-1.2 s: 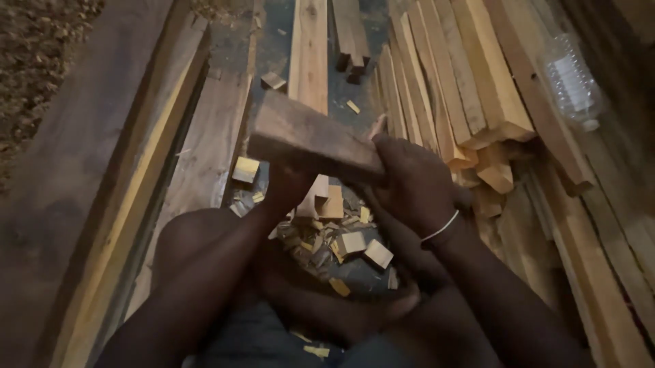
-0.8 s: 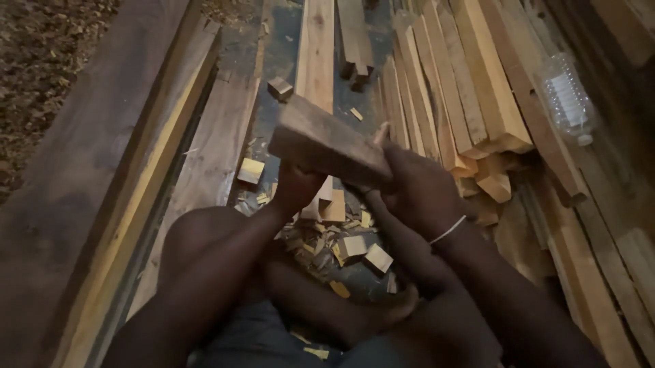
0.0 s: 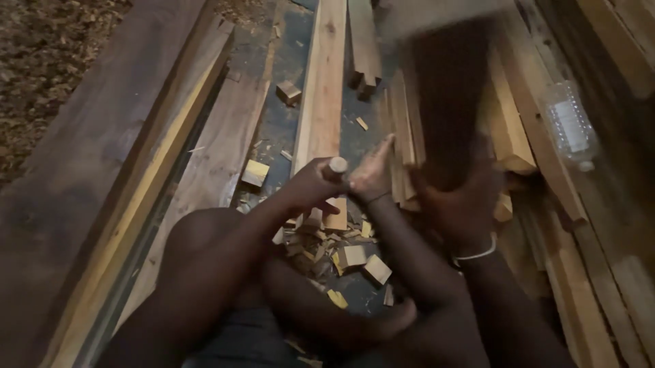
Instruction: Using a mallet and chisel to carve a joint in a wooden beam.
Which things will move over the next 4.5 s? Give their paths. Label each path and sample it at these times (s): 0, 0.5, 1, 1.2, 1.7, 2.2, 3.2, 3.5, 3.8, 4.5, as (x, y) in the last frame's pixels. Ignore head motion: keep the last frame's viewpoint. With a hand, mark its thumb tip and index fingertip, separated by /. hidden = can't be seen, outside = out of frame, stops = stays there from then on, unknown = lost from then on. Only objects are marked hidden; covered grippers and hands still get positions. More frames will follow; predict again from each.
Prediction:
wooden block mallet: (452, 107) (489, 100) (487, 93) (347, 160) (347, 168) (351, 164) (397, 171) (385, 141) (358, 138) (368, 151)
wood-handled chisel: (326, 182) (322, 180) (317, 181) (303, 205) (301, 210) (305, 194) (320, 167) (314, 176) (310, 184) (306, 187)
left hand: (349, 187)/(347, 175) (348, 187)/(345, 177) (339, 185)/(337, 173) (331, 192)/(330, 179) (329, 209)/(330, 195) (326, 204)/(325, 195) (345, 154)/(337, 157) (338, 171)/(330, 172) (331, 186)/(331, 180) (325, 188)/(325, 175)
right hand: (405, 175)/(435, 142) (413, 171)/(445, 146) (407, 162)/(442, 132) (393, 186)/(402, 156) (386, 201)/(392, 170) (370, 202)/(389, 179) (383, 233)/(404, 196) (377, 198)/(409, 161) (374, 195)/(391, 167) (367, 205)/(392, 180)

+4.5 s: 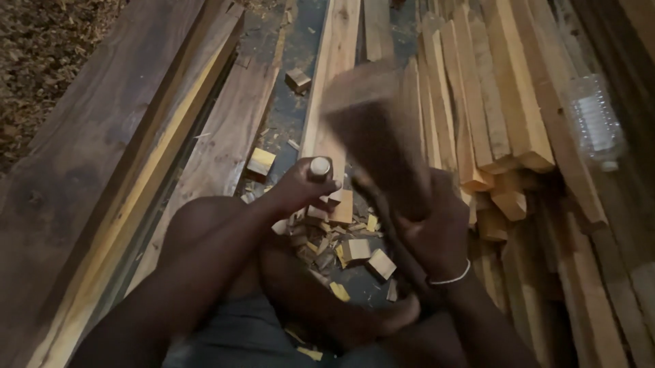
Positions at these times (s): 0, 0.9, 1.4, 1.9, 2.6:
wooden block mallet: (387, 148) (449, 142) (369, 155) (527, 144) (355, 168)
right hand: (383, 204)/(411, 179) (395, 210)/(421, 192) (378, 202)/(401, 182) (425, 208)/(468, 196) (383, 204)/(405, 179)

